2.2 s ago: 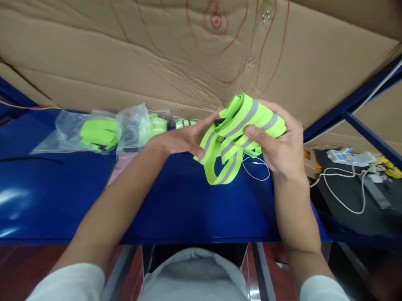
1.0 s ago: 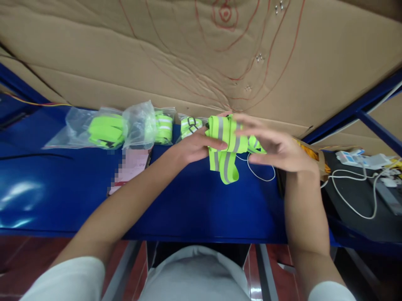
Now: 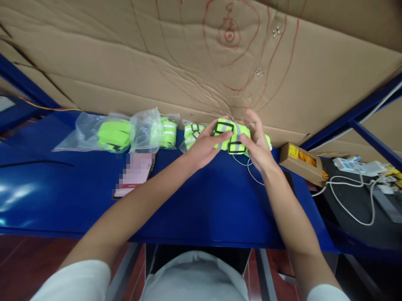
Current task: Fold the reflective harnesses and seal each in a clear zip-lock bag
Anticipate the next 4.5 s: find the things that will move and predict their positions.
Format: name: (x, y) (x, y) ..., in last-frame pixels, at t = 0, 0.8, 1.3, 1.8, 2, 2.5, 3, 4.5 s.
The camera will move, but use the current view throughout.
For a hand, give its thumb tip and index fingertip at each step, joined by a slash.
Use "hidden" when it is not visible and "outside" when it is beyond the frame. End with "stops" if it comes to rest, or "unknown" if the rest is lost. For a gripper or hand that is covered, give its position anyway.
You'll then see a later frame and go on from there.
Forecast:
neon reflective harness: (231, 137) (247, 169) (236, 185) (242, 192) (237, 192) (236, 188) (227, 183) (214, 197)
clear zip-lock bag: (146, 130) (144, 129) (194, 182) (203, 195) (203, 187) (209, 196) (205, 205) (213, 186)
left hand: (235, 134)/(231, 121) (162, 147)/(157, 133) (208, 152)/(199, 158) (213, 215)/(221, 178) (222, 203)/(224, 171) (235, 213)/(234, 170) (232, 194)/(230, 181) (213, 165)/(223, 169)
right hand: (238, 134)/(243, 112) (247, 165)/(249, 157) (236, 184)/(236, 169) (237, 191)/(235, 179) (234, 196)/(233, 182) (234, 197)/(238, 172) (235, 180)/(230, 168) (237, 175)/(240, 182)

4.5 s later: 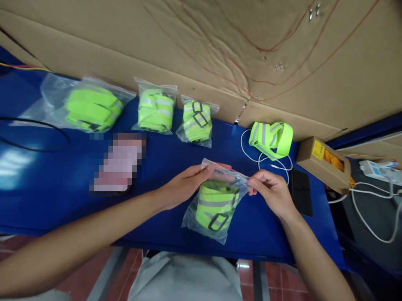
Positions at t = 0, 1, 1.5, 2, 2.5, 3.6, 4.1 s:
neon reflective harness: (216, 206) (215, 212) (217, 220) (221, 233) (223, 238) (225, 202) (226, 133)
clear zip-lock bag: (215, 201) (215, 206) (216, 214) (220, 227) (220, 235) (228, 195) (226, 131)
left hand: (218, 166)/(230, 168) (223, 168)/(233, 180) (227, 178)/(236, 184) (233, 215)/(237, 187) (237, 226)/(241, 206) (232, 184)/(227, 172) (189, 109)/(184, 79)
right hand: (248, 180)/(250, 186) (246, 183)/(249, 188) (243, 190)/(244, 193) (239, 198)/(240, 199) (231, 202)/(234, 203) (278, 169)/(268, 168) (249, 182)/(244, 178)

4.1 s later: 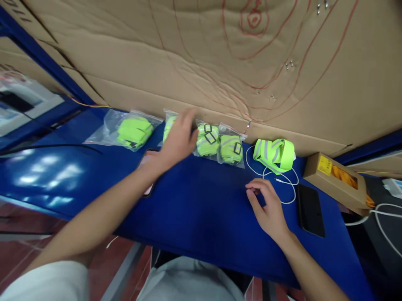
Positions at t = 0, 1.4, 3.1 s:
neon reflective harness: (274, 154) (274, 154) (308, 128)
clear zip-lock bag: (115, 124) (138, 94) (203, 191)
left hand: (200, 130)/(198, 110) (124, 118)/(107, 96) (276, 231)/(290, 212)
right hand: (250, 191)/(246, 188) (250, 186)/(248, 181) outside

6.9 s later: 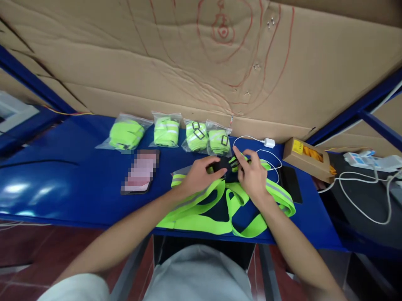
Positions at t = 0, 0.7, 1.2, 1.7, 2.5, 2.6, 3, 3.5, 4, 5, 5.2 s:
neon reflective harness: (226, 201) (225, 200) (224, 203) (222, 200) (222, 197) (219, 198) (220, 203) (224, 204) (212, 194) (211, 186) (212, 190)
left hand: (227, 169)/(223, 167) (227, 177)/(225, 174) (225, 172)/(226, 172) (225, 171)/(229, 163) (230, 169)/(232, 159) (230, 168)/(232, 159) (228, 169)/(230, 156) (230, 178)/(228, 171) (230, 180)/(233, 181) (230, 180)/(236, 188) (230, 183)/(231, 200)
right hand: (244, 165)/(234, 147) (242, 170)/(230, 153) (225, 181)/(222, 156) (230, 177)/(227, 172) (233, 155)/(231, 166) (227, 159)/(226, 169) (225, 164)/(225, 145) (210, 161)/(212, 161) (218, 151)/(212, 142) (215, 150)/(228, 162) (213, 151)/(218, 157)

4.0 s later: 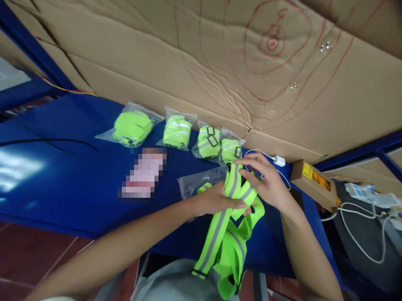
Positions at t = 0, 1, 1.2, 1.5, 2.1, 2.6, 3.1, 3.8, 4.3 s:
neon reflective harness: (231, 222) (233, 213) (233, 218) (228, 220) (234, 210) (227, 207) (222, 210) (233, 197) (230, 197)
left hand: (254, 210)/(253, 208) (257, 213)/(259, 219) (255, 214)/(252, 232) (245, 214)/(251, 227) (248, 222)/(255, 228) (238, 213)/(242, 220) (240, 210)/(243, 209) (244, 212)/(248, 212) (238, 212)/(236, 208)
right hand: (241, 172)/(234, 160) (242, 173)/(251, 186) (237, 172)/(238, 177) (231, 188)/(222, 181) (238, 178)/(243, 187) (237, 170)/(230, 172) (222, 194)/(222, 171) (239, 177)/(242, 178) (242, 176)/(249, 185)

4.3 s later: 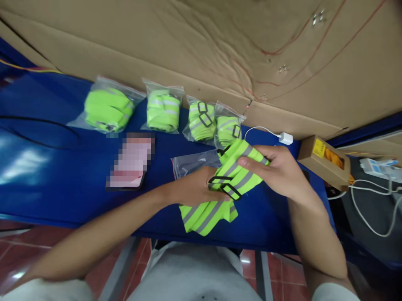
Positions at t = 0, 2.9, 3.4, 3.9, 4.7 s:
neon reflective harness: (225, 186) hidden hidden (240, 182) (249, 175)

